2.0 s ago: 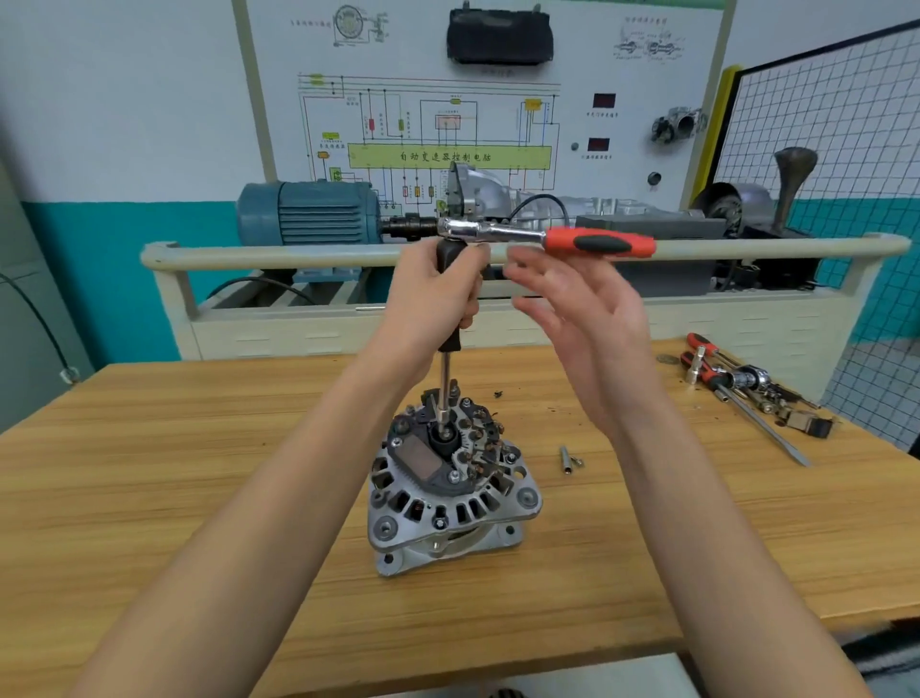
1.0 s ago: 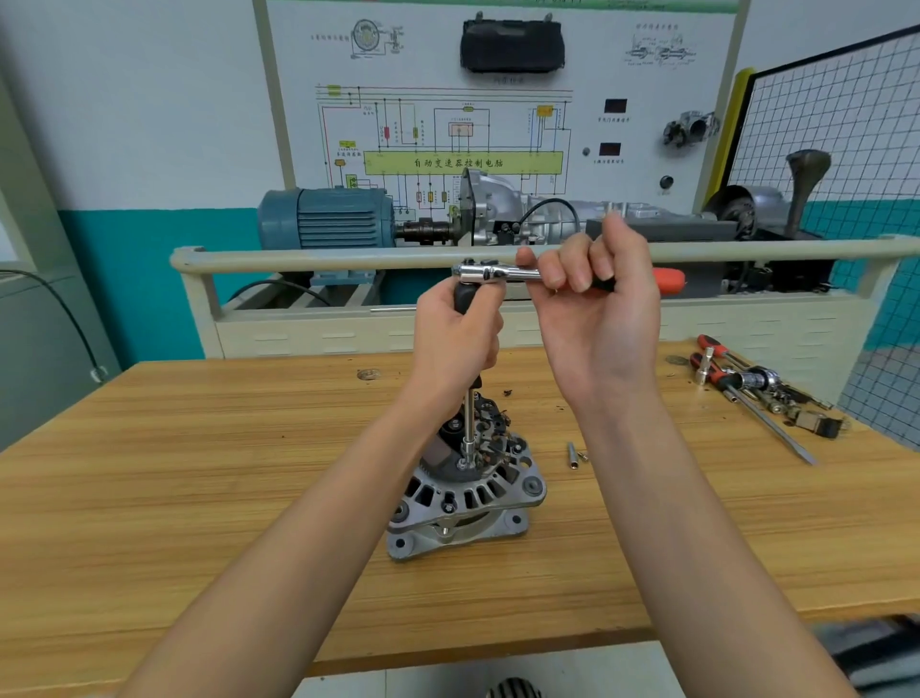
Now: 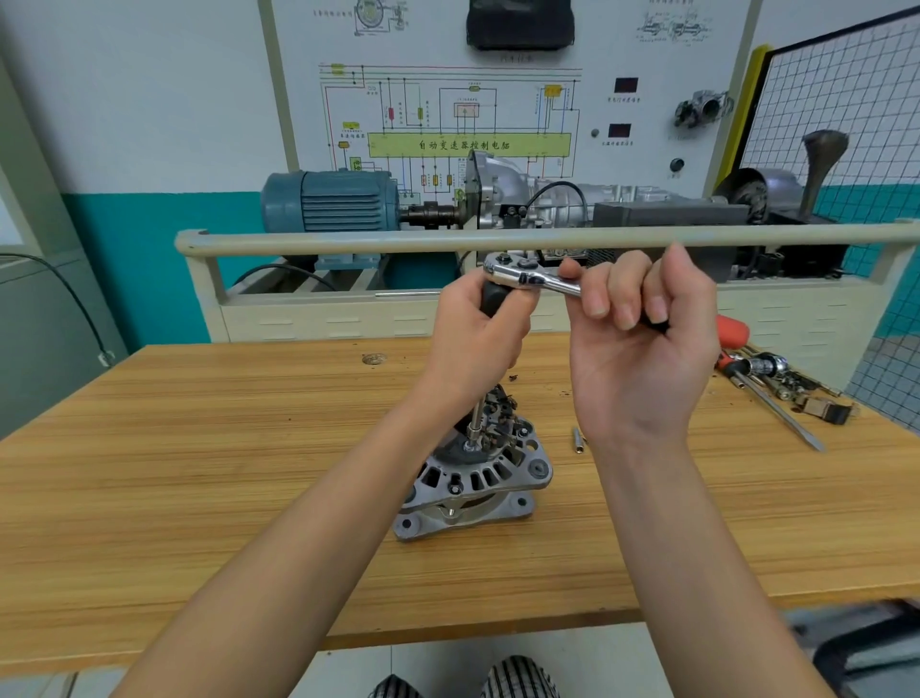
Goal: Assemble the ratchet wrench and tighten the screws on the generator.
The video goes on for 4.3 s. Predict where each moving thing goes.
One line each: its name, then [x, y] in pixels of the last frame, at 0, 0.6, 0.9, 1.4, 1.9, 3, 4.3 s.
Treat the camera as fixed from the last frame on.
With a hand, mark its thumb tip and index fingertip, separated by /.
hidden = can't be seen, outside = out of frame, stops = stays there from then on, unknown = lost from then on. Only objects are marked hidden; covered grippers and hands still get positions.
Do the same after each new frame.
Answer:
red-handled ratchet wrench with extension: [535, 279] [539, 284] [538, 291] [551, 319] [536, 283] [534, 308] [526, 284]
left hand: [524, 286]/[514, 312] [526, 291]/[518, 316] [526, 296]/[529, 321] [563, 335]/[528, 357] [545, 342]/[518, 339] [528, 325]/[515, 339] [526, 322]/[504, 325]
right hand: [655, 249]/[657, 316] [656, 266]/[657, 333] [652, 279]/[650, 346] [654, 330]/[659, 406] [615, 230]/[644, 276] [655, 301]/[653, 368] [620, 240]/[642, 292]

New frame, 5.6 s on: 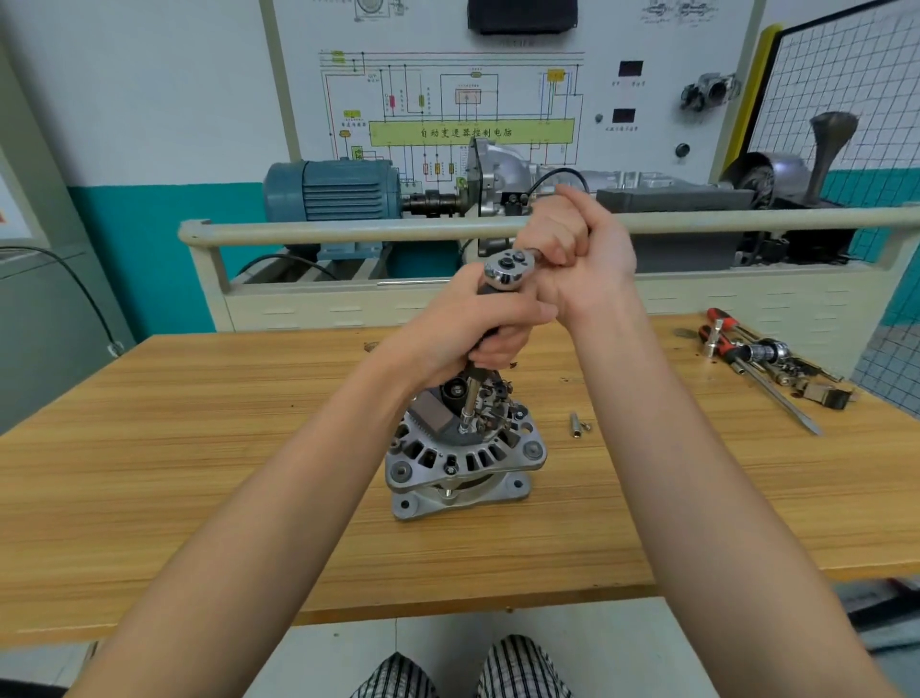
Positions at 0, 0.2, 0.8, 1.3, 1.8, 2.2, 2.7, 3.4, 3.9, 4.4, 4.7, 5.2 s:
red-handled ratchet wrench with extension: [517, 265] [521, 274] [516, 261] [493, 254] [505, 277] [505, 257] [492, 252] [503, 258] [504, 259] [516, 253] [495, 276] [504, 251]
left hand: [551, 315]/[511, 328] [520, 300]/[499, 310] [538, 326]/[506, 326] [521, 318]/[493, 329] [517, 299]/[506, 313] [531, 326]/[497, 321] [515, 314]/[486, 319] [515, 297]/[492, 301] [515, 278]/[494, 294] [536, 321]/[500, 317] [513, 283]/[489, 308] [522, 308]/[493, 301]
right hand: [550, 196]/[594, 233] [630, 223]/[642, 283] [555, 197]/[597, 233] [575, 186]/[602, 235] [611, 259]/[611, 330] [550, 193]/[589, 233] [590, 188]/[609, 248] [612, 204]/[614, 275] [604, 219]/[601, 280] [572, 198]/[605, 238] [575, 273]/[594, 335] [583, 191]/[604, 238]

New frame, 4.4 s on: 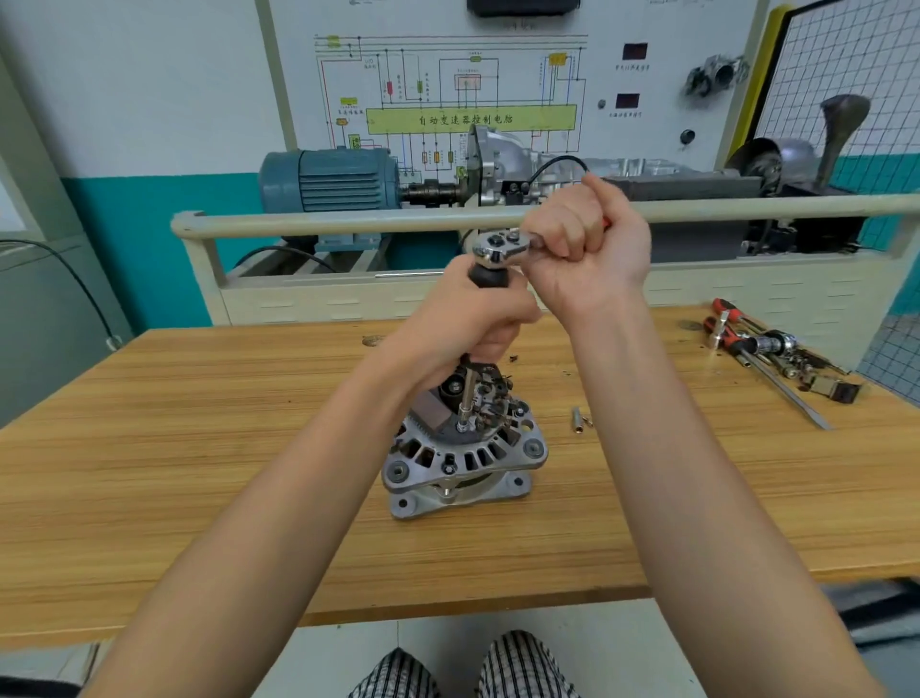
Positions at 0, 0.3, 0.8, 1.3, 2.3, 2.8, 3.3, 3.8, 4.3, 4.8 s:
red-handled ratchet wrench with extension: [515, 245] [492, 270] [502, 243] [503, 248] [516, 249] [499, 245] [495, 260] [512, 252] [498, 246] [488, 260]
left hand: [536, 316]/[498, 313] [513, 276]/[486, 304] [522, 303]/[491, 296] [534, 320]/[507, 326] [543, 317]/[509, 317] [532, 312]/[503, 316] [493, 271]/[482, 291] [533, 323]/[487, 311] [522, 314]/[493, 320] [497, 265]/[479, 290]
right hand: [575, 185]/[610, 228] [578, 267]/[598, 335] [586, 178]/[609, 228] [583, 179]/[618, 232] [575, 183]/[615, 227] [592, 175]/[617, 227] [600, 233]/[603, 311] [607, 189]/[628, 243] [593, 172]/[616, 229] [562, 249]/[585, 323]

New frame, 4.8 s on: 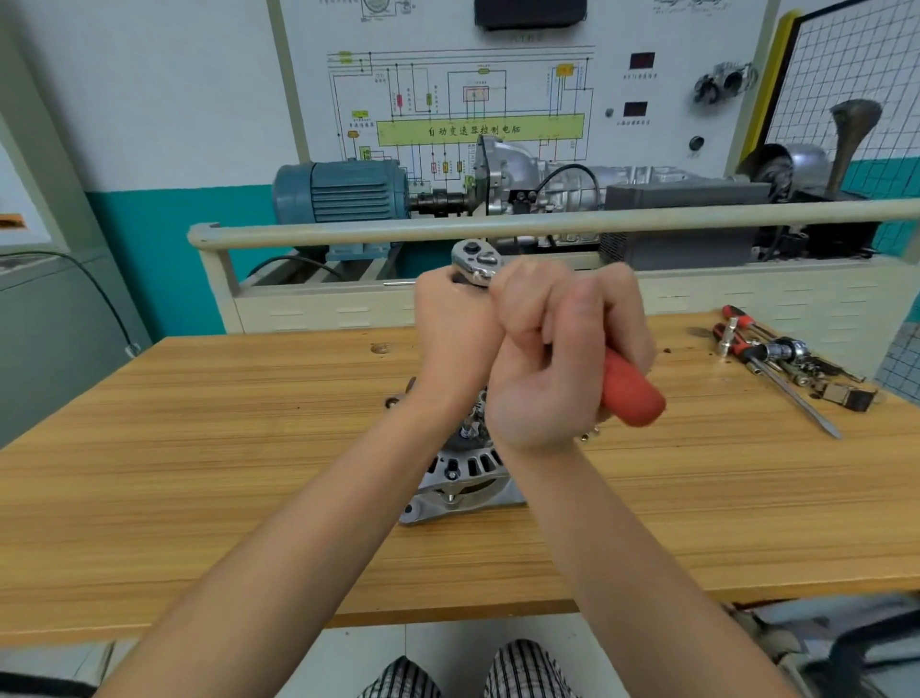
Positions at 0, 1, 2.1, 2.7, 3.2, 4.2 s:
red-handled ratchet wrench with extension: [486, 271] [502, 260] [506, 264] [505, 258] [490, 261] [506, 263]
left hand: [497, 274]/[479, 299] [526, 302]/[498, 318] [525, 323]/[492, 326] [536, 323]/[490, 335] [513, 306]/[486, 313] [543, 329]/[502, 338]
right hand: [553, 261]/[574, 332] [604, 191]/[618, 252] [574, 192]/[606, 236] [554, 190]/[589, 228] [589, 216]/[606, 287] [576, 191]/[599, 236]

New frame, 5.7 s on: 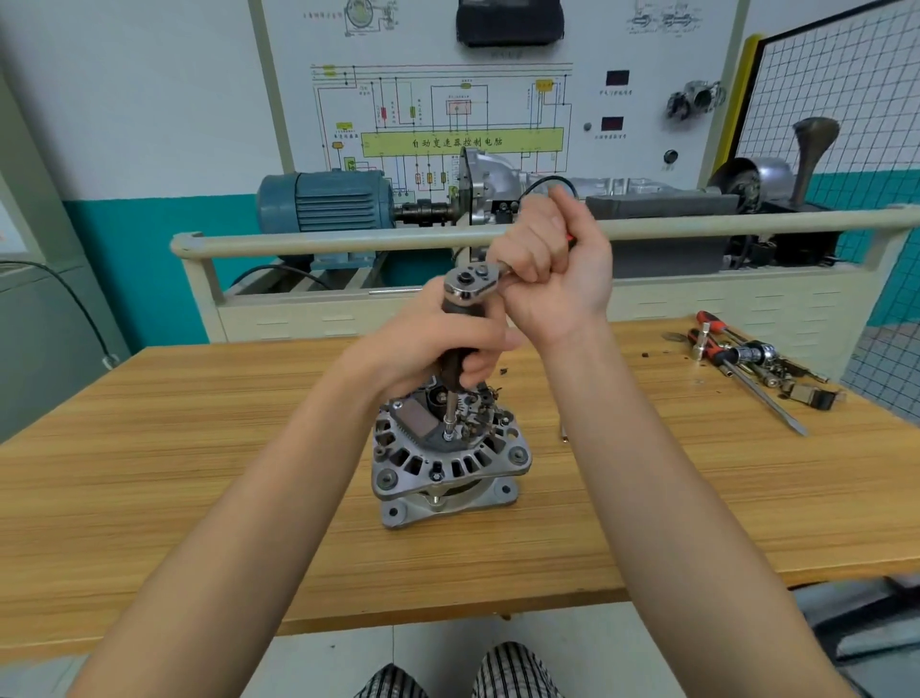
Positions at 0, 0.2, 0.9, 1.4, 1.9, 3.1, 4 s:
red-handled ratchet wrench with extension: [486, 278] [478, 269] [482, 276] [467, 265] [450, 281] [359, 290] [425, 335]
left hand: [518, 349]/[475, 351] [503, 323]/[464, 324] [514, 346]/[468, 346] [490, 312]/[462, 319] [475, 308]/[452, 315] [364, 302]/[352, 313] [432, 361]/[424, 367]
right hand: [542, 199]/[567, 238] [549, 202]/[565, 244] [542, 203]/[568, 247] [560, 201]/[573, 262] [537, 244]/[554, 310] [438, 447]/[434, 421] [462, 410]/[460, 398]

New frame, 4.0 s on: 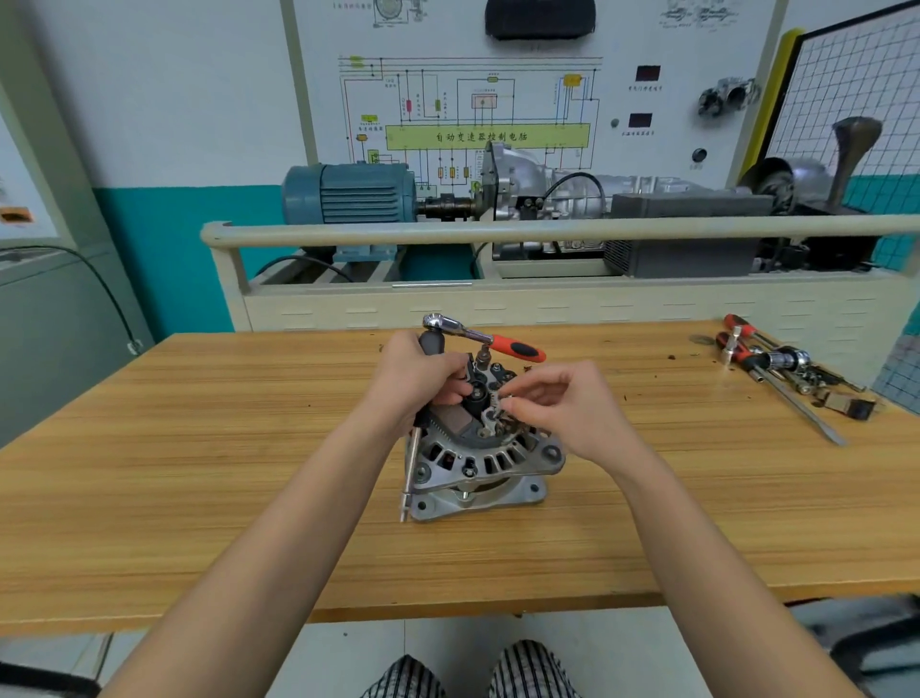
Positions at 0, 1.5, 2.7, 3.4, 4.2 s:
red-handled ratchet wrench with extension: [460, 330] [528, 237] [464, 240] stops
small metal screw: [497, 403] [604, 427] stops
left hand: [466, 356]/[457, 362] [528, 258]/[511, 262] [480, 301]/[454, 310] [473, 288]/[447, 297] [487, 304]/[457, 309]
right hand: [497, 406]/[497, 394] [574, 284]/[584, 264] [548, 172]/[552, 216] [545, 171]/[546, 212] [536, 177]/[546, 219]

